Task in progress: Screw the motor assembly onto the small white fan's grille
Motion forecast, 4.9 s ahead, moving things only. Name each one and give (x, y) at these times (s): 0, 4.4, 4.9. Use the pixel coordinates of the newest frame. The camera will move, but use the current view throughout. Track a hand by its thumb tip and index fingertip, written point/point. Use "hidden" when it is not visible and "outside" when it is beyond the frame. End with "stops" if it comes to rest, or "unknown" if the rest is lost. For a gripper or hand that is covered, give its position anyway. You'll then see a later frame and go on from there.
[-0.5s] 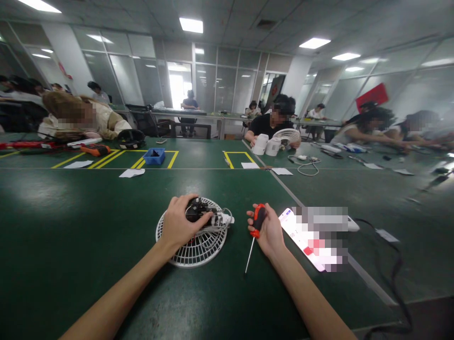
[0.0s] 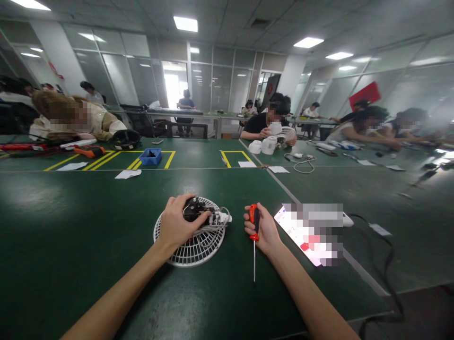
white fan grille with motor assembly: (190, 231) hidden (49, 241)
red and black screwdriver: (254, 231) (246, 211) (246, 211)
right hand: (256, 203)/(249, 207) (244, 224)/(239, 208) (243, 223)/(236, 210)

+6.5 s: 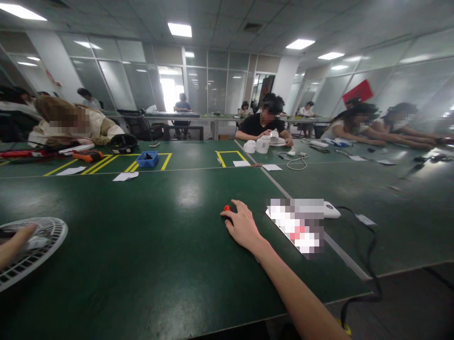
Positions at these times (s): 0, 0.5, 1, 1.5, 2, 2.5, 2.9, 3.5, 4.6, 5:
white fan grille with motor assembly: hidden (67, 232) (165, 212) (197, 212) (197, 214) (197, 214) (194, 212) (195, 212) (197, 213) (199, 213)
red and black screwdriver: (228, 209) (228, 209) (232, 208) (234, 207) (236, 205) (234, 206) (237, 212) (244, 223) (238, 215) (242, 226)
right hand: (228, 221)/(222, 215) (228, 220)/(225, 220) (227, 220)/(225, 221) (232, 211)/(230, 215) (236, 208)/(233, 211) (238, 202)/(235, 205) (236, 203)/(232, 208) (216, 222)/(209, 223) (236, 214)/(234, 207) (235, 218)/(238, 202)

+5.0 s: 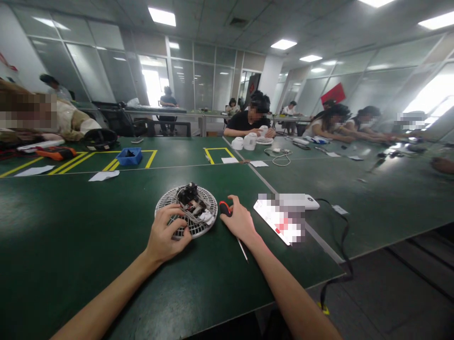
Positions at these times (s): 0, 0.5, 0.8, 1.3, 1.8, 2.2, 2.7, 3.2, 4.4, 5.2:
red and black screwdriver: (231, 222) (225, 213) (230, 207) (230, 206) (231, 205) (230, 205) (228, 204) (230, 204) (229, 204) (225, 201)
left hand: (186, 225)/(186, 226) (187, 223)/(187, 224) (188, 223)/(189, 222) (187, 223)/(189, 222) (188, 222)/(189, 221) (188, 223)/(189, 222) (187, 222)/(193, 220) (188, 221)/(191, 219) (186, 220)/(188, 217) (181, 215)/(183, 212)
right hand: (224, 214)/(227, 198) (227, 199)/(231, 198) (233, 193)/(241, 197) (235, 192)/(242, 196) stops

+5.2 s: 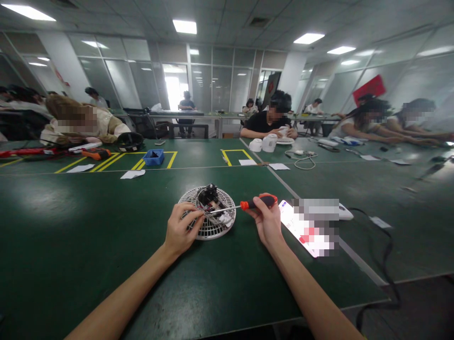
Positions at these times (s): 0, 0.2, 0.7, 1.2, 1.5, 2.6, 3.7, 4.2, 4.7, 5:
white fan grille with motor assembly: (206, 213) (206, 213) (206, 213) (206, 213) (206, 213) (206, 213) (191, 217) stops
red and black screwdriver: (245, 205) (245, 206) (243, 205) (238, 205) (238, 208) (241, 209) (243, 214) stops
left hand: (201, 216)/(203, 213) (201, 215)/(203, 213) (199, 215)/(202, 212) (194, 205)/(196, 201) (196, 207)/(199, 205) (201, 193)/(201, 180) (195, 201)/(187, 193) (196, 202)/(188, 193) (201, 204)/(187, 192) (201, 203)/(188, 192)
right hand: (254, 198)/(261, 197) (253, 199)/(261, 195) (251, 203)/(259, 193) (246, 208)/(257, 190) (245, 215)/(252, 203) (243, 212)/(243, 210) (245, 216)/(246, 215) (245, 217)/(246, 216) (243, 222)/(247, 213) (242, 218)/(246, 222)

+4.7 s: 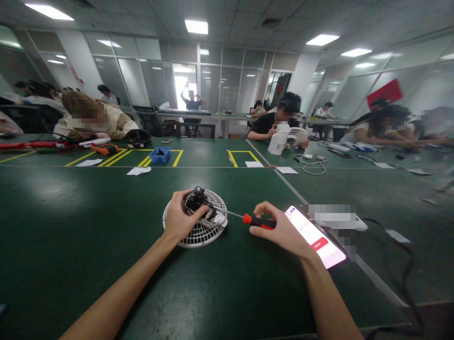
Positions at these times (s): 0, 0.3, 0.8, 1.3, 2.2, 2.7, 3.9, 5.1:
right hand: (249, 227)/(254, 218) (248, 222)/(252, 226) (247, 232)/(253, 226) (247, 234)/(255, 226) (245, 221)/(248, 227) (246, 219)/(248, 232) (244, 227)/(246, 225) (251, 217)/(249, 212)

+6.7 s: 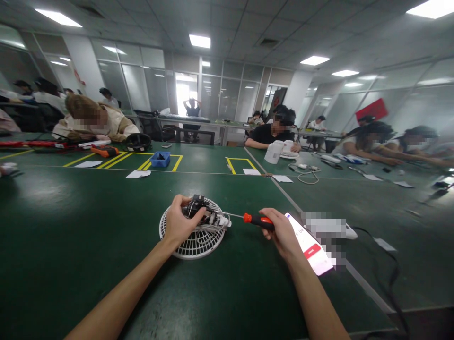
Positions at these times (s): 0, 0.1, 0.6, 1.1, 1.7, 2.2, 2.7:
right hand: (260, 208)/(260, 213) (259, 208)/(261, 211) (262, 211)/(269, 203) (262, 204)/(263, 215) (264, 205)/(264, 212) (265, 219)/(261, 212) (264, 206)/(256, 211)

